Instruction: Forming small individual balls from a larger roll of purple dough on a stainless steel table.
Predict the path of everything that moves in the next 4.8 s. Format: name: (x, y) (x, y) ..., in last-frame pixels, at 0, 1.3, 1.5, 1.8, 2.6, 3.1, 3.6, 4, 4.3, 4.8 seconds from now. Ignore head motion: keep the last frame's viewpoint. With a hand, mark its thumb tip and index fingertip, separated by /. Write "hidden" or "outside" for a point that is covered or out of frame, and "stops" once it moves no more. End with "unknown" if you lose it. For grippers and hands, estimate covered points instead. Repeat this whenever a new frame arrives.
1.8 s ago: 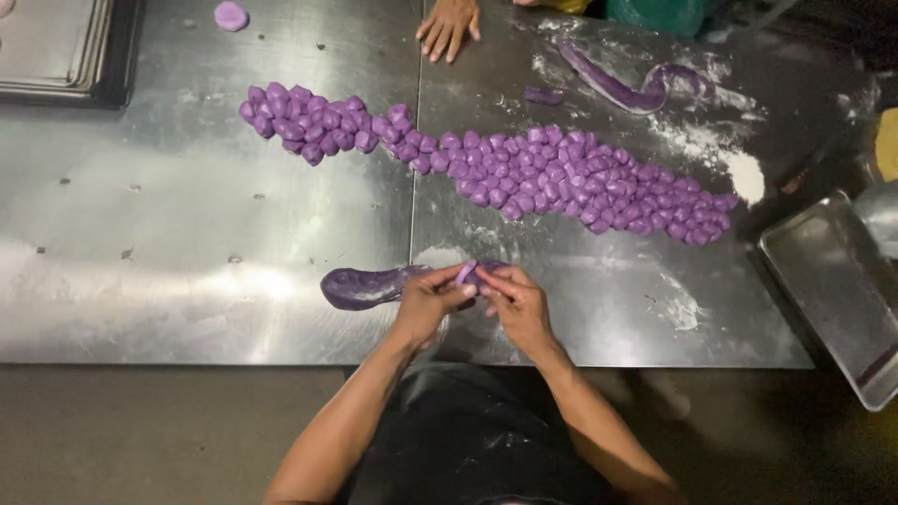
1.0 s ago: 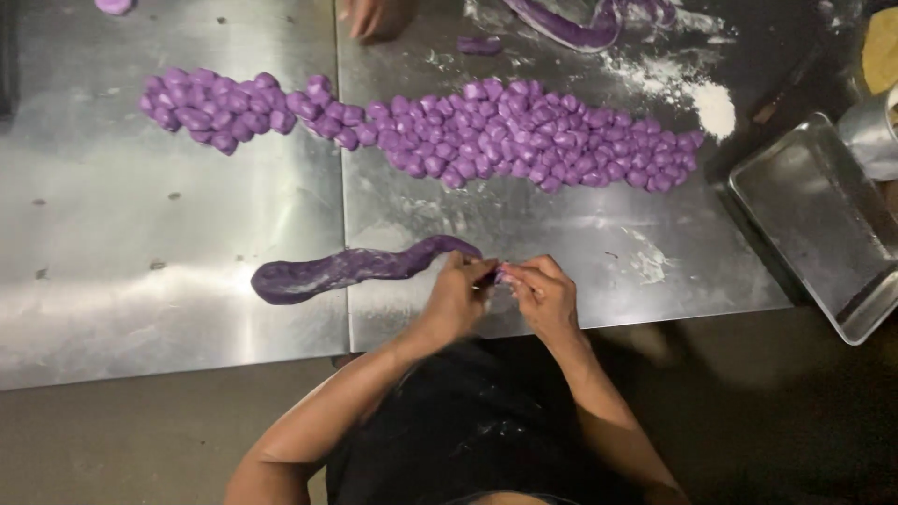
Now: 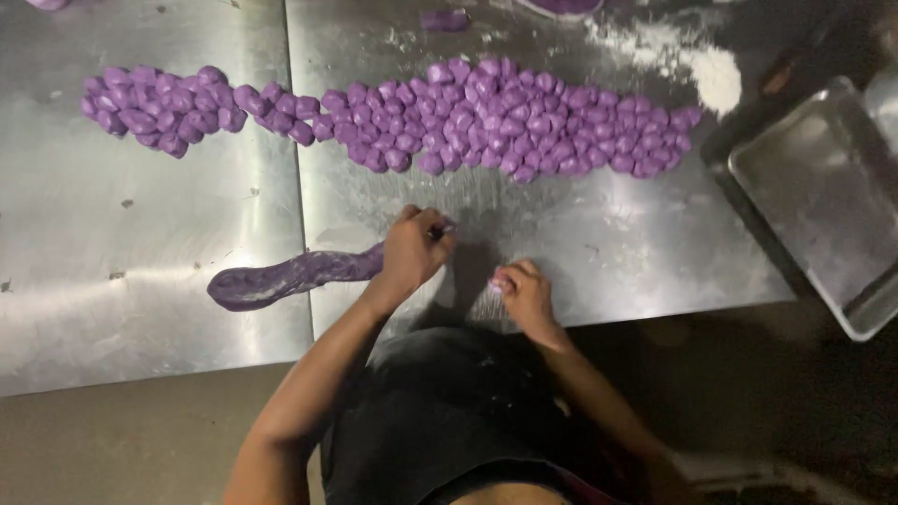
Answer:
light purple dough ball: (498, 285) outside hidden hidden hidden hidden hidden hidden hidden hidden
light purple dough ball: (441, 230) (204, 421) (194, 429) (220, 410) (297, 318) (323, 277) (371, 274) (381, 276) (450, 288) (464, 296)
left hand: (445, 236)/(439, 224) (215, 421)/(199, 408) (203, 429)/(183, 414) (226, 408)/(219, 399) (294, 321)/(284, 303) (325, 275)/(325, 268) (363, 286)/(367, 264) (382, 269)/(387, 260) (426, 282)/(435, 272) (419, 176)/(417, 161)
right hand: (499, 278)/(500, 271) outside (11, 498)/outside (354, 259)/(359, 227) (394, 252)/(392, 234) (427, 284)/(419, 255) (384, 281)/(380, 258) (392, 297)/(375, 263) (463, 288)/(449, 273) (471, 297)/(465, 285)

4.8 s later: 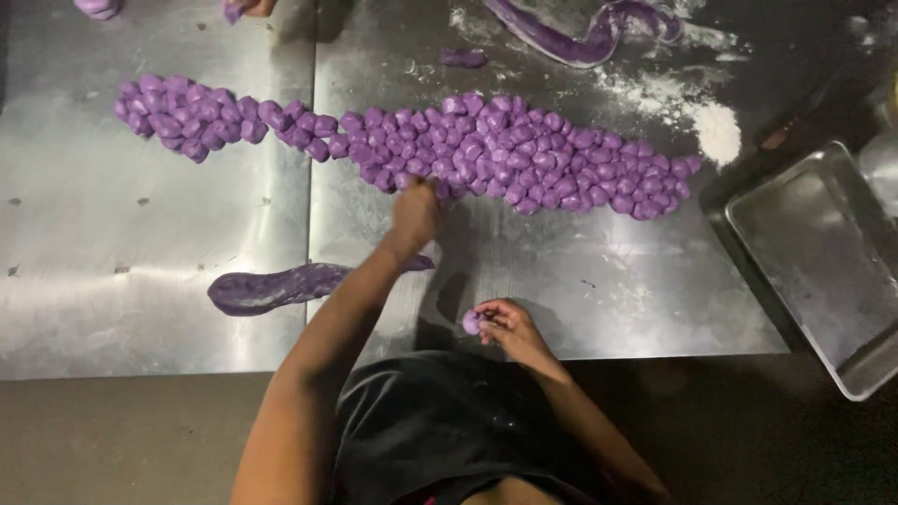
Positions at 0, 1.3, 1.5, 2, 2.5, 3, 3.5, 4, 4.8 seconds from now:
dark purple dough roll: (313, 282) (313, 282) (313, 282) (313, 282) (298, 298) (297, 295) (309, 290) (321, 265) (302, 281)
light purple dough ball: (473, 323) (455, 335) (465, 349) outside hidden hidden hidden hidden hidden
light purple dough ball: hidden (205, 378) (169, 411) (124, 454) (175, 420) (188, 398) (239, 364) (304, 317) (296, 274)
left hand: (437, 202)/(435, 188) (216, 386)/(195, 361) (182, 413)/(165, 397) (137, 454)/(122, 439) (187, 421)/(172, 409) (202, 402)/(170, 377) (250, 366)/(243, 352) (308, 315)/(309, 307) (293, 271)/(294, 259)
right hand: (480, 324)/(475, 312) (451, 310)/(454, 274) (460, 349)/(464, 334) outside (332, 339)/(328, 298) (315, 268)/(317, 223) (375, 231)/(392, 190) (447, 282)/(444, 262) (496, 310)/(497, 302)

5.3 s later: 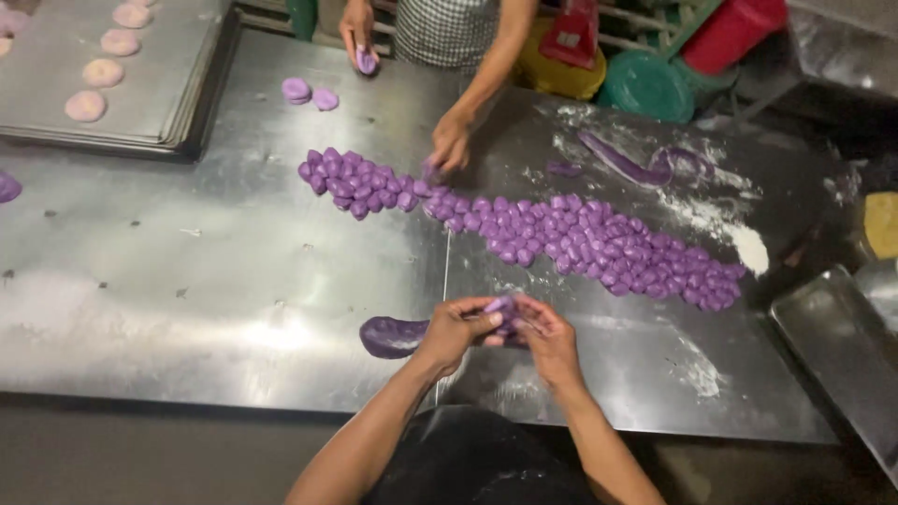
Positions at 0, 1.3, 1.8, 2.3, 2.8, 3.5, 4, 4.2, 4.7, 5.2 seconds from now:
dark purple dough roll: (410, 338) (410, 338) (410, 338) (410, 338) (410, 338) (410, 338) (402, 325) (404, 321) (392, 315) (388, 317)
light purple dough ball: (502, 313) (571, 375) (589, 360) (586, 364) (559, 366) outside hidden hidden hidden hidden
light purple dough ball: hidden hidden hidden (489, 321) (295, 399) (220, 481) (274, 415) (346, 357) (364, 363) (379, 355)
left hand: (497, 316)/(502, 302) (565, 341)/(587, 314) (581, 323)/(589, 307) (487, 328)/(478, 308) (298, 401)/(286, 390) (223, 484)/(211, 473) (287, 412)/(277, 401) (351, 363)/(344, 344) (366, 368)/(357, 354) (379, 353)/(374, 347)
right hand: (517, 322)/(518, 297) (583, 373)/(578, 350) (589, 354)/(588, 348) (586, 318)/(599, 294) (555, 368)/(557, 355) outside (473, 336)/(486, 303) (486, 350)/(484, 323) (495, 321)/(494, 302) (520, 335)/(516, 321)

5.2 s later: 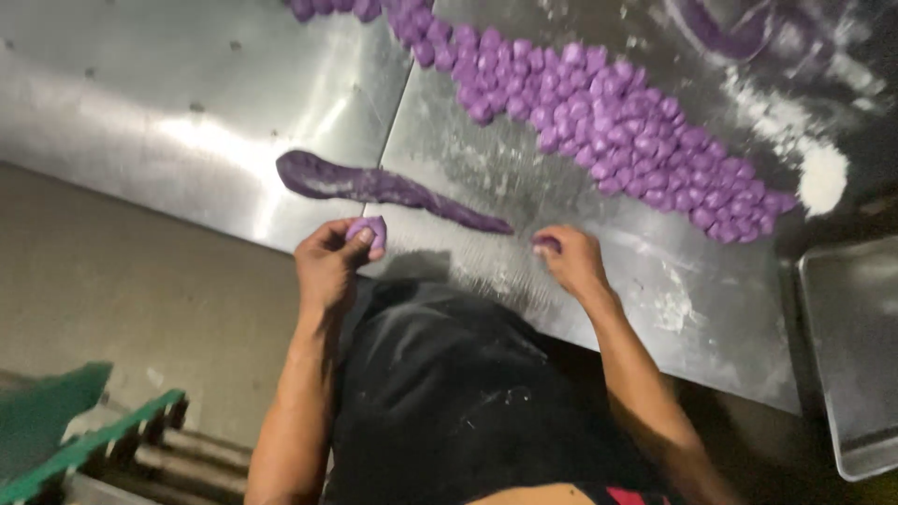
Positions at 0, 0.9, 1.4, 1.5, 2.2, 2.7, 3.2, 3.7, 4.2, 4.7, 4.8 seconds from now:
light purple dough ball: (368, 233) (456, 210) (502, 235) (530, 235) (529, 296) (540, 274) (560, 278) (509, 280) outside hidden hidden
light purple dough ball: hidden hidden hidden hidden hidden (462, 91) (371, 160) (285, 228) (152, 298) (231, 244) (278, 229)
left hand: (366, 231)/(365, 223) (442, 204)/(450, 184) (499, 223)/(497, 223) (510, 241)/(528, 221) (511, 165)/(520, 140) (461, 90)/(451, 82) (344, 156)/(340, 155) (257, 212)/(263, 210) (130, 295)/(137, 291) (223, 243)/(220, 235) (268, 233)/(266, 224)
right hand: (537, 250)/(538, 235) (470, 216)/(466, 202) (504, 254)/(496, 227) (545, 245)/(538, 231) (539, 299)/(537, 285) (542, 271)/(544, 268) (562, 237)/(598, 213) (507, 283)/(518, 267) outside (277, 274)/(277, 263) (286, 262)/(298, 238)

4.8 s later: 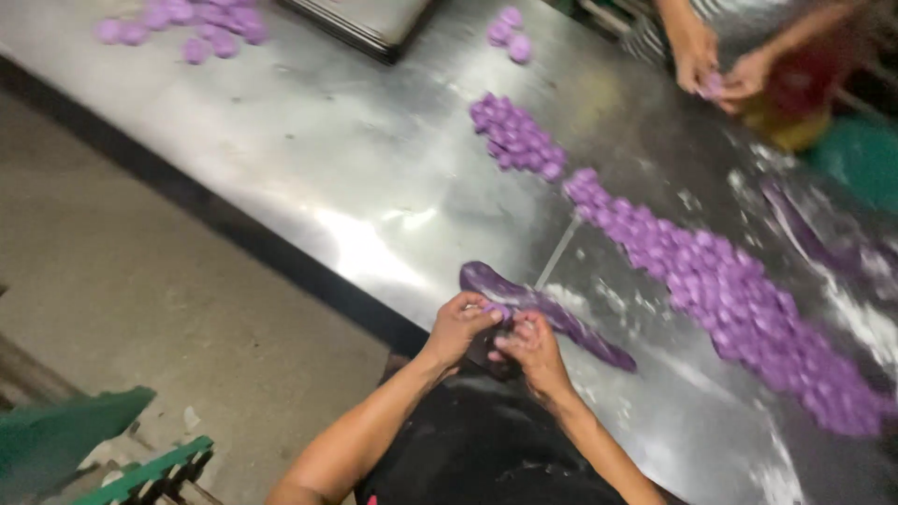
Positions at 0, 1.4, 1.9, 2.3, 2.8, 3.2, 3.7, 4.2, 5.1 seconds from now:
dark purple dough roll: (551, 314) (538, 294) (524, 302) stops
light purple dough ball: (497, 311) (544, 345) (606, 337) (613, 302) (633, 326) (638, 341) (692, 359) (729, 438) (690, 433)
left hand: (493, 313)/(487, 305) (549, 345)/(540, 331) (605, 349)/(602, 327) (604, 311)/(613, 290) (623, 324)/(631, 311) (639, 341)/(647, 326) (676, 346)/(680, 342) (724, 437)/(748, 419) (600, 329)/(590, 322)
right hand: (497, 340)/(506, 323) (645, 372)/(648, 366) (652, 370)/(648, 353) (654, 379)/(657, 368) (652, 358)/(657, 331) (649, 351)/(647, 326) (703, 378)/(714, 340) (722, 445)/(722, 434) (711, 390)/(723, 380)

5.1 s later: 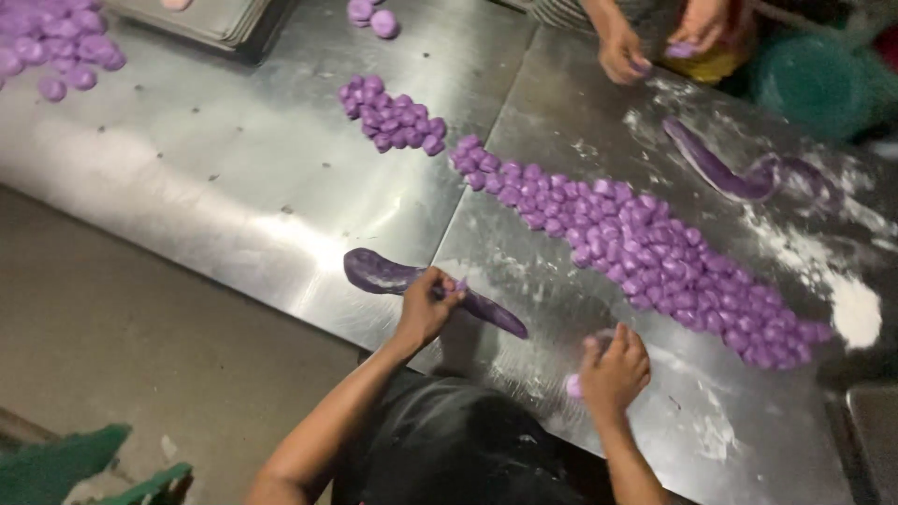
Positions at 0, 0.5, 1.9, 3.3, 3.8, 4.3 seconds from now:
dark purple dough roll: (435, 289) (435, 289) (395, 290) (384, 254) (388, 261) (388, 261)
light purple dough ball: (577, 386) (555, 394) hidden hidden hidden hidden
light purple dough ball: (455, 289) (318, 305) (242, 310) (346, 283) (345, 296) (314, 312)
left hand: (461, 294)/(448, 288) (328, 307)/(309, 303) (249, 311)/(242, 299) (344, 289)/(344, 275) (349, 294)/(344, 288) (306, 308)/(308, 304)
right hand: (594, 339)/(608, 327) (553, 395)/(569, 371) (379, 278)/(393, 242) (476, 317)/(485, 303) (776, 328)/(779, 326) (763, 326)/(769, 329)

